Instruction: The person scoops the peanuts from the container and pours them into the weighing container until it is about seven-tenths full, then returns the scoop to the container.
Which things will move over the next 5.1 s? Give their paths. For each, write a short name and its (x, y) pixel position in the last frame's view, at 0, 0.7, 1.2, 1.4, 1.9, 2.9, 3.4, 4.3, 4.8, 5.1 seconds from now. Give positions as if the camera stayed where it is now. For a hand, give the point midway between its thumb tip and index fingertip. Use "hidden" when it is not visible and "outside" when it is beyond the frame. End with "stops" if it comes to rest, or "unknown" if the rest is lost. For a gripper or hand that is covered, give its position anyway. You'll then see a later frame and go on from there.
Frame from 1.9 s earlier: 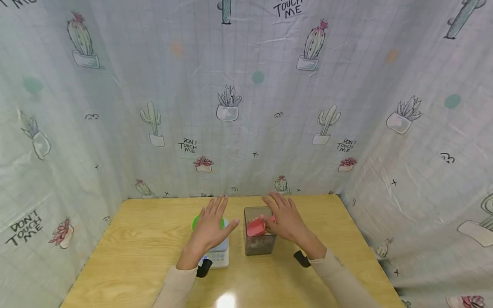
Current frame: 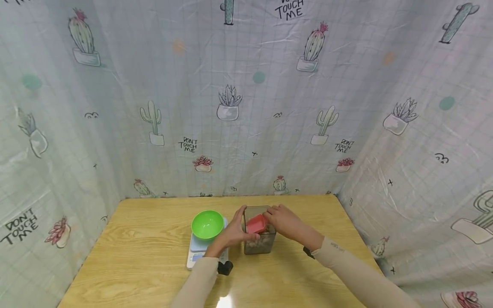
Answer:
red plastic scoop: (258, 224) (261, 216) (260, 218) (260, 220) (257, 222) (259, 224) (261, 221) (268, 212) (263, 204) (255, 201)
right hand: (265, 221) (266, 212) (264, 214) (263, 216) (262, 219) (264, 222) (268, 220) (276, 213) (271, 205) (262, 202)

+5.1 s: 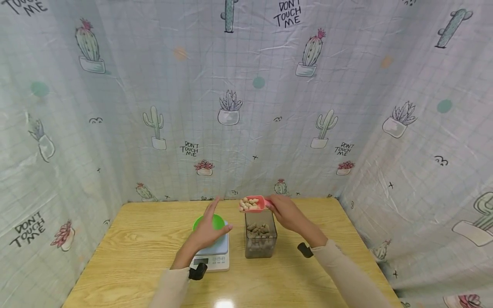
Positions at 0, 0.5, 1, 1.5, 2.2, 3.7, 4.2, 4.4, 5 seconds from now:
red plastic scoop: (255, 204) (239, 205) (225, 213) (222, 218) (219, 221) (230, 211) (246, 208) (252, 209) (270, 211)
left hand: (224, 211) (207, 218) (204, 227) (203, 229) (203, 229) (200, 222) (213, 216) (222, 213) (244, 217)
right hand: (263, 205) (247, 205) (233, 211) (229, 216) (225, 216) (238, 210) (255, 211) (262, 211) (279, 214)

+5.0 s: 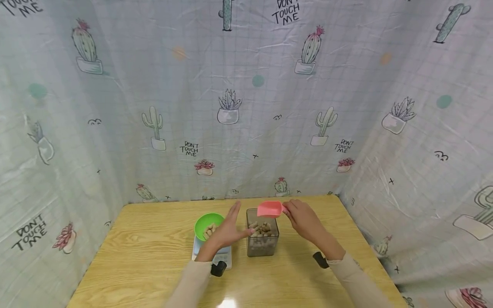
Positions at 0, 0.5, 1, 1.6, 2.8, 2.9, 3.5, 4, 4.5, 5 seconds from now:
red plastic scoop: (271, 209) (269, 213) (266, 217) (266, 220) (262, 228) stops
left hand: (246, 216) (254, 221) stops
right hand: (281, 211) (278, 213) (274, 215) (271, 217) (268, 224) (267, 223) (267, 225) stops

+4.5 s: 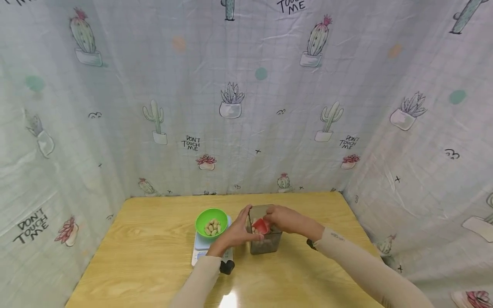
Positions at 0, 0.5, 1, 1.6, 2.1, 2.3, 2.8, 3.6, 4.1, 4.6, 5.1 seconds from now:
red plastic scoop: (262, 226) (262, 226) (264, 226) (266, 224) (268, 221) (271, 218) (273, 213) (265, 199) (248, 198) (234, 206) (227, 212)
right hand: (267, 226) (267, 226) (269, 226) (272, 225) (276, 222) (279, 219) (282, 214) (274, 200) (256, 199) (242, 206) (233, 211)

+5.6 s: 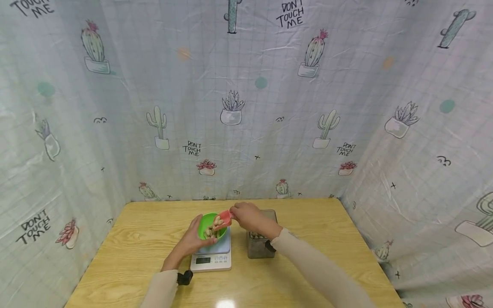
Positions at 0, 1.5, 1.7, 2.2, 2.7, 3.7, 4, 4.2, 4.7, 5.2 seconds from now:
red plastic scoop: (223, 220) (231, 207) (234, 207) (251, 204) (266, 209) (268, 221) (269, 222) (268, 224) (266, 227) (263, 230)
left hand: (207, 228) (204, 222) (205, 218) (216, 211) (240, 214) (256, 224) stops
right hand: (229, 217) (238, 204) (241, 204) (262, 204) (277, 210) (275, 217) (272, 217) (272, 219) (271, 221) (268, 228)

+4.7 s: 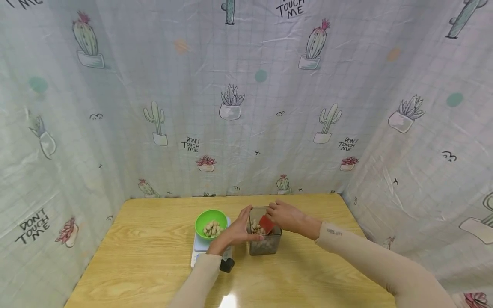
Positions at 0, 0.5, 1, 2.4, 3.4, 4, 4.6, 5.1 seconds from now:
red plastic scoop: (267, 223) (264, 227) (261, 228) (266, 222) (269, 219) (276, 213) (273, 204) (260, 200)
left hand: (256, 221) (255, 221) (254, 221) (255, 220) (254, 219) (248, 212) (236, 211) (218, 212)
right hand: (271, 218) (269, 224) (265, 227) (276, 221) (279, 220) (286, 214) (282, 205) (269, 202)

